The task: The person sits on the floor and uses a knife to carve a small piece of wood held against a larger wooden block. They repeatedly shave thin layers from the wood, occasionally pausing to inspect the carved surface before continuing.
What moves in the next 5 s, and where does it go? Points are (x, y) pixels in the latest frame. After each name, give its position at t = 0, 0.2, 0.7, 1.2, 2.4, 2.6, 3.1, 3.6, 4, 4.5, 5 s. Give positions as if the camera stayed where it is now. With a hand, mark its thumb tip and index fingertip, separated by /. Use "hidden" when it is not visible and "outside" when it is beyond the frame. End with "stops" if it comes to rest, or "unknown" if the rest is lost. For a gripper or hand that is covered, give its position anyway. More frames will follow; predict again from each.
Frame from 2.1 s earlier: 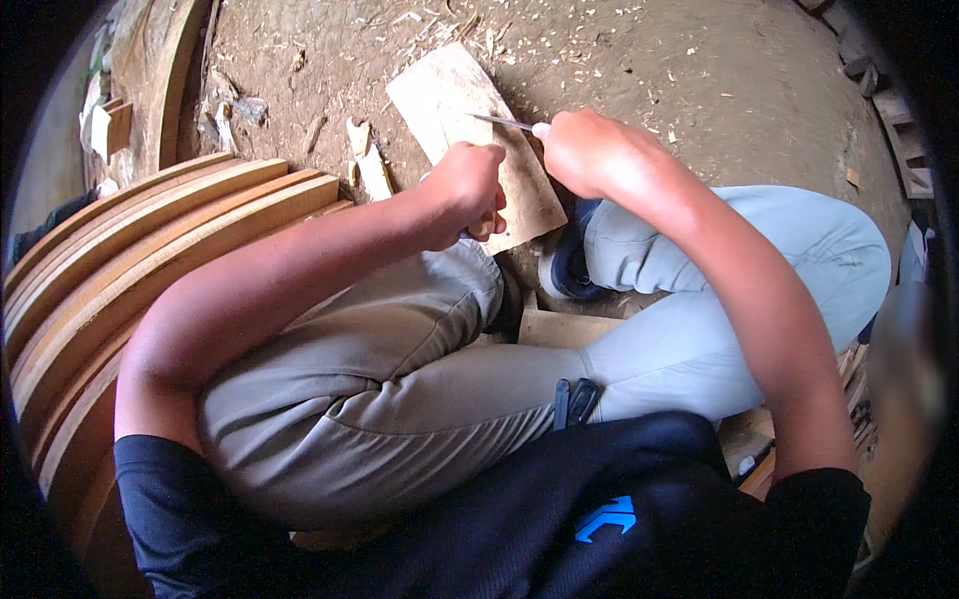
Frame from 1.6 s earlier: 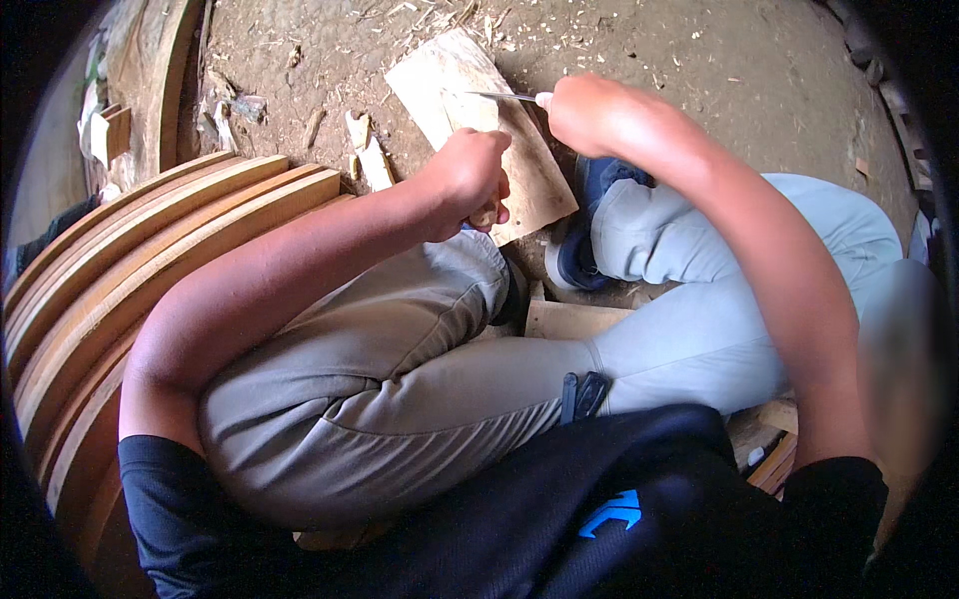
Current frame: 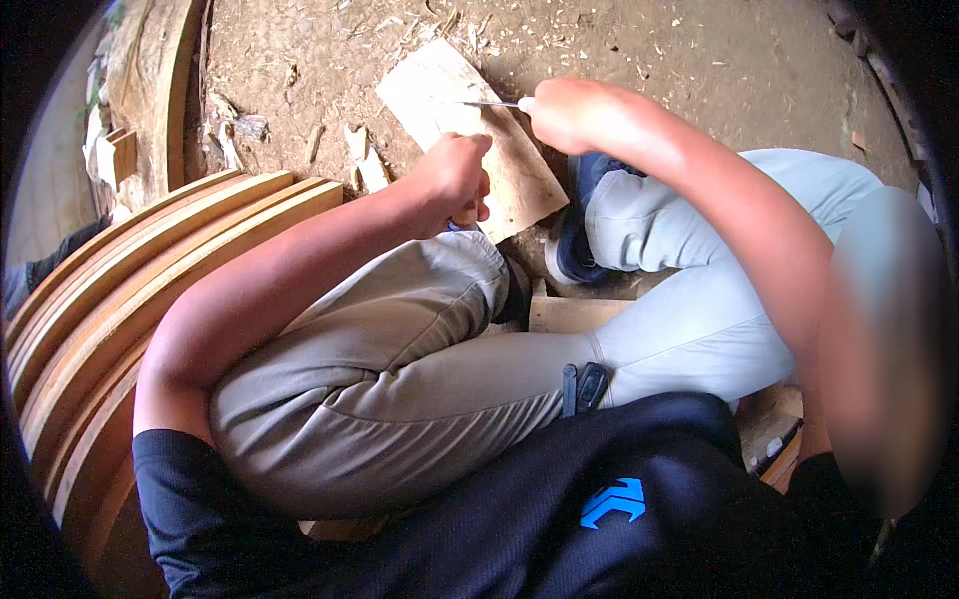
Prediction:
curved-blade carving knife: (509, 105) (494, 100) (506, 102) (482, 101) (509, 114) (503, 114) (512, 118) (499, 118) (481, 104) (505, 116) (494, 99)
small wooden stick: (478, 129) (475, 125) (479, 126) (452, 183) (465, 133) (467, 131) (469, 128) (467, 127) (467, 121) (468, 131) (469, 122)
left hand: (489, 141)/(487, 164) (484, 140)/(485, 172) (490, 140)/(490, 160) (476, 126)/(472, 145) (474, 138)/(475, 162) (470, 139)/(469, 159) (479, 134)/(476, 156) (475, 133)/(472, 153) (469, 132)/(468, 151) (477, 140)/(472, 161) (481, 137)/(478, 155)
right hand: (543, 122)/(554, 125) (539, 127)/(541, 117) (528, 114)/(553, 120) (541, 129)/(530, 119) (546, 139)/(554, 139) (546, 155)/(544, 144) (536, 145)/(548, 149) (538, 152)/(546, 152) (517, 158)/(523, 134) (553, 145)/(552, 142) (543, 137)/(538, 125)

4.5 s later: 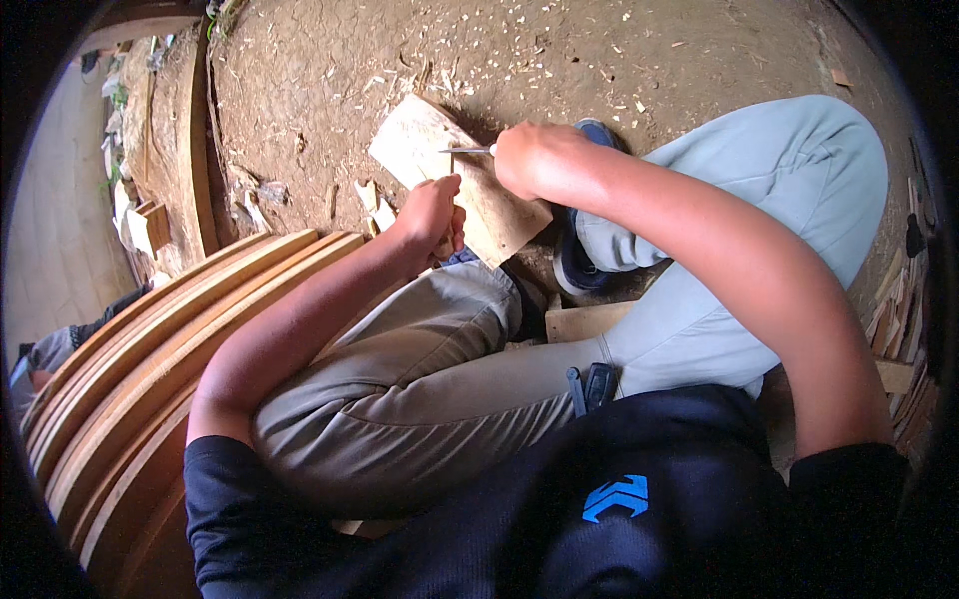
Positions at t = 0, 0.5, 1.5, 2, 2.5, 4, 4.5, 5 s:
curved-blade carving knife: (481, 150) (470, 136) (479, 129) (474, 141) (483, 125) (491, 152) (491, 135) (499, 166)
small wooden stick: (451, 171) (452, 162) (460, 164) (464, 167) (461, 166) (460, 176) (464, 169) (472, 273)
left hand: (460, 177)/(461, 196) (466, 173)/(466, 190) (469, 173)/(474, 209) (483, 188)/(485, 215) (483, 185)/(478, 212) (465, 172)/(474, 214) (463, 176)/(474, 209) (463, 186)/(477, 218)
right hand: (528, 167)/(530, 164) (519, 162)/(516, 151) (497, 136)/(521, 132) (510, 143)/(525, 142) (506, 129)/(521, 121) (509, 154)/(545, 165) (519, 145)/(531, 145) (535, 170)/(552, 175)

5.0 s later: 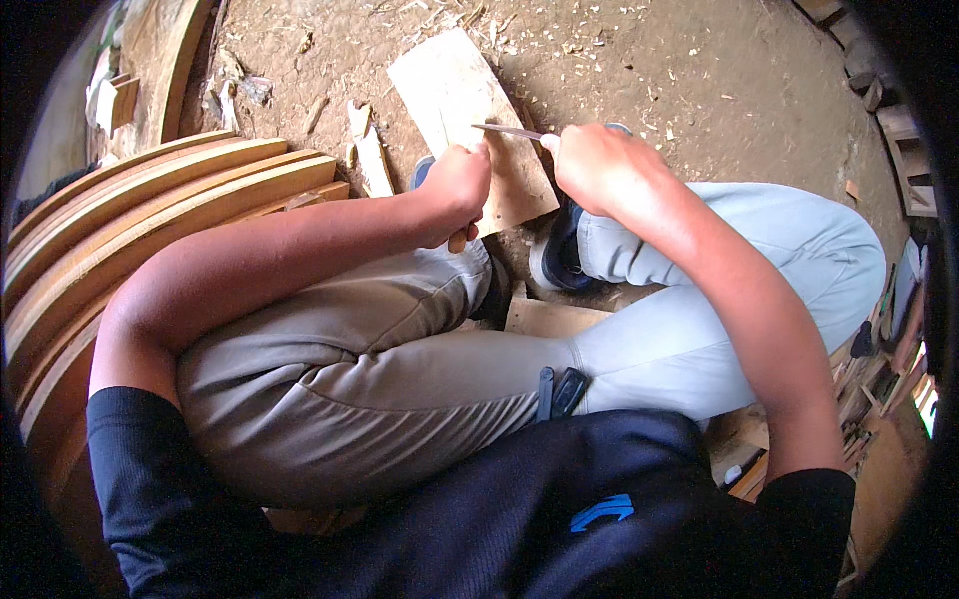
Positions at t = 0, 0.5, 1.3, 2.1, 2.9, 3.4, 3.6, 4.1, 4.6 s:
curved-blade carving knife: (529, 135) (511, 119) (521, 131) (517, 127) (497, 114) (529, 114) (528, 121) (515, 111) (518, 134)
small wooden stick: (458, 237) (452, 226) (451, 234) (452, 237) (459, 220) (452, 223) (451, 225) (455, 227) (438, 238)
right hand: (569, 153)/(578, 164) (542, 149)/(547, 150) (564, 149)/(577, 158) (545, 136)/(572, 150) (528, 150)/(536, 140) (559, 124)/(577, 138) (557, 130)/(574, 143) (540, 124)/(561, 134) (549, 135)/(585, 160)

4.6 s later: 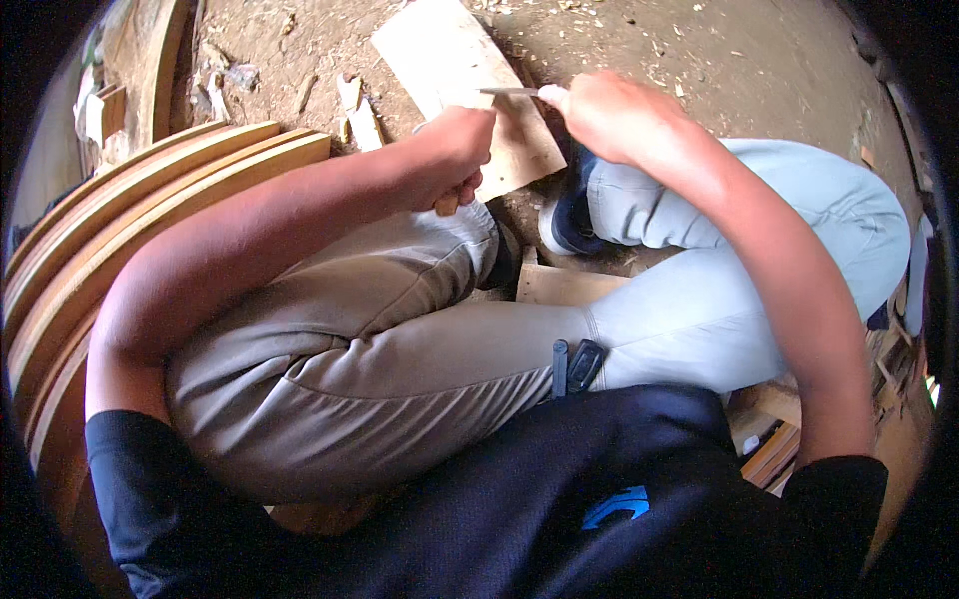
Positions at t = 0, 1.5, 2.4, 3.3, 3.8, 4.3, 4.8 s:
curved-blade carving knife: (527, 91) (566, 127) (564, 126) (563, 117) (561, 131) (564, 132) (554, 125)
small wooden stick: (447, 202) (467, 221) (523, 136) (528, 138) (518, 143) (519, 136) (504, 237)
left hand: (501, 114)/(496, 149) (535, 140)/(523, 163) (539, 145)/(527, 170) (538, 146)/(521, 182) (527, 146)/(519, 180) (529, 141)/(520, 174) (521, 156)/(531, 183)
right hand: (560, 91)/(601, 118) (585, 139)/(617, 164) (594, 143)/(615, 162) (607, 145)/(618, 155) (587, 138)/(615, 167) (586, 138)/(617, 170) (594, 146)/(607, 159)

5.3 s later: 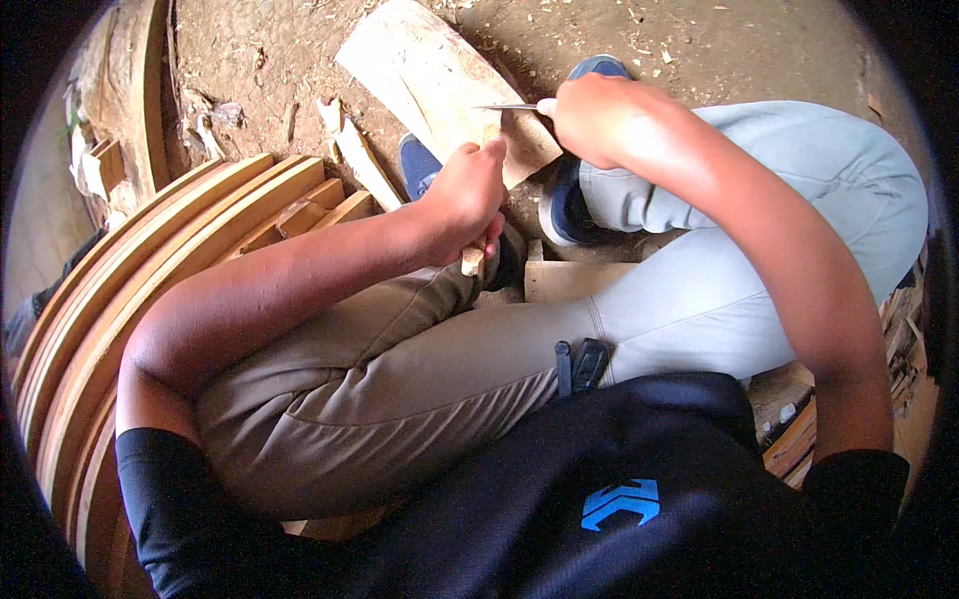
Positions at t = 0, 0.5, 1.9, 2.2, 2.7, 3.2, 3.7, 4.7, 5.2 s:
curved-blade carving knife: (524, 106) (520, 124) (514, 120) (523, 107) (521, 124) (506, 113) (522, 117) (527, 120) (518, 107)
small wooden stick: (490, 138) (475, 143) (441, 235) (480, 133) (477, 142) stops
left hand: (505, 142)/(507, 169) (486, 147)/(491, 173) (479, 148)/(478, 168) (492, 140)/(485, 168) (487, 144)/(485, 172) (488, 142)/(483, 171) (484, 146)/(481, 173) (480, 148)/(478, 173) (471, 151)/(470, 172)
right hand: (575, 121)/(593, 130) (561, 134)/(587, 148) (570, 154)/(568, 144) (563, 135)/(569, 131) (588, 169)/(582, 156) (563, 148)/(559, 141) (562, 141)/(558, 134) (577, 152)/(578, 150) (547, 129)/(565, 130)

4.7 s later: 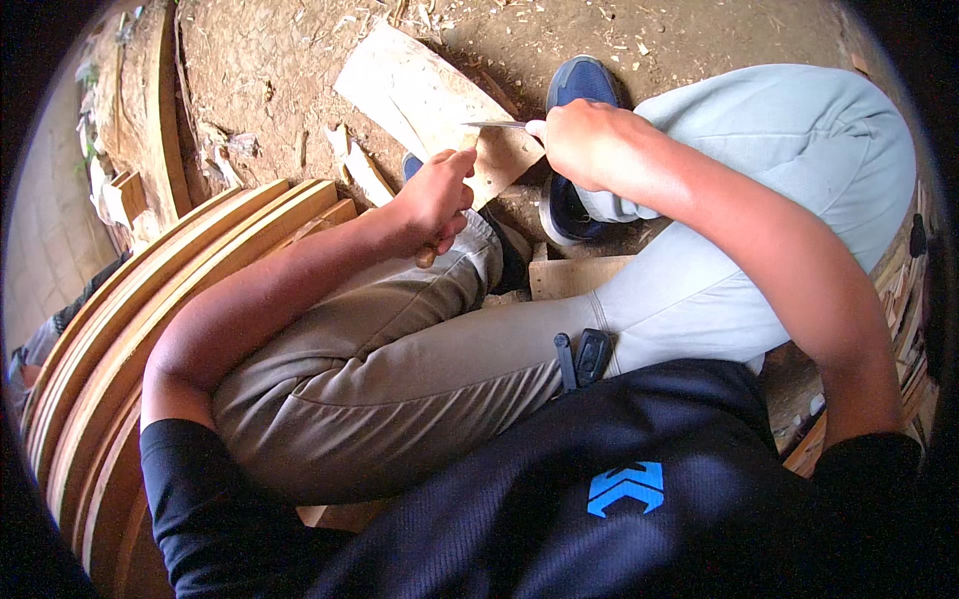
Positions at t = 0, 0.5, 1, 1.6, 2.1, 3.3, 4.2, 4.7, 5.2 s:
curved-blade carving knife: (512, 124) (503, 113) (511, 120) (508, 125) (482, 124) (459, 134) (482, 18) hidden hidden
small wooden stick: (466, 147) (462, 148) (450, 164) (439, 174) (491, 181) (416, 55) outside outside outside
left hand: (470, 155)/(473, 179) (463, 158)/(465, 179) (449, 152)/(456, 181) (440, 157)/(444, 185) (475, 172)/(470, 195) (403, 31)/(443, 93) outside/(252, 3) outside outside
right hand: (563, 149)/(566, 148) (531, 130)/(551, 131) (539, 124)/(566, 133) (538, 128)/(570, 141) (523, 129)/(533, 134) (495, 136)/(490, 118) (524, 11)/outside unknown

